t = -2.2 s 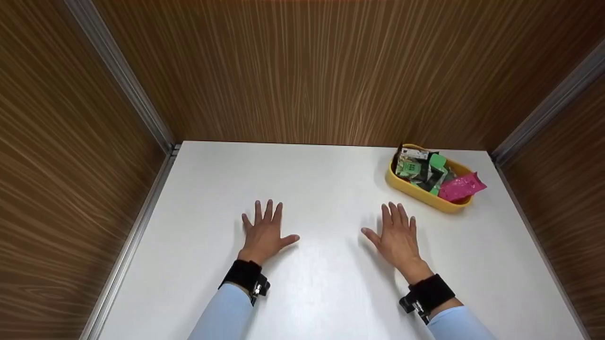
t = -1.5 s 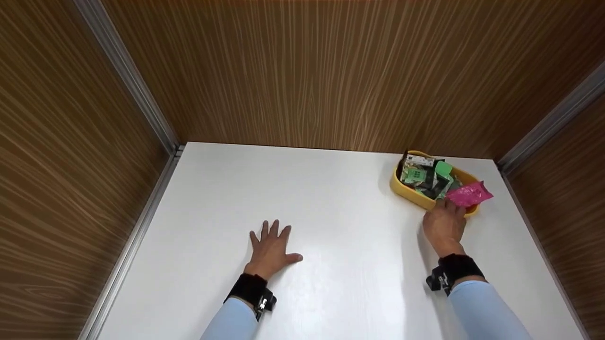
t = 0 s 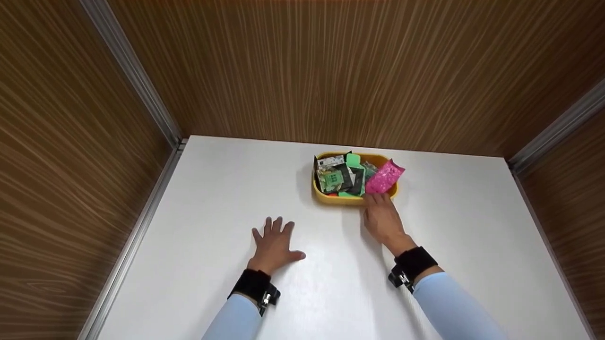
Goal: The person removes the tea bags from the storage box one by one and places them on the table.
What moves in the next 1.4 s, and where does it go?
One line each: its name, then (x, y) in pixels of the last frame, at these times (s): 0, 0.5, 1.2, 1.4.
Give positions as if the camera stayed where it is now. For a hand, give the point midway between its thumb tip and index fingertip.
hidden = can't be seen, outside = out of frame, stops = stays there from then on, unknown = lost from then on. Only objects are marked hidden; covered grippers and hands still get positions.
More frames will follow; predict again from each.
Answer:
right hand: (371, 199) (394, 180) (401, 170) (406, 163)

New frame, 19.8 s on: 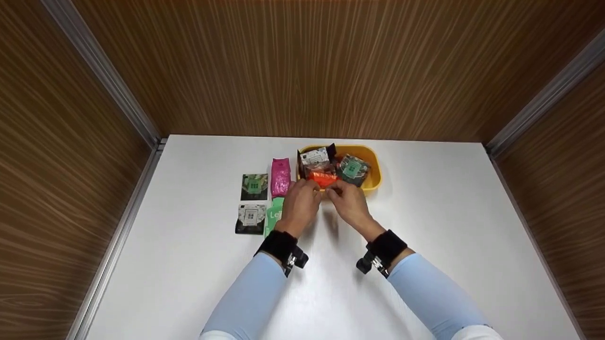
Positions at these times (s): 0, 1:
left hand: (324, 190) (325, 175)
right hand: (332, 188) (328, 177)

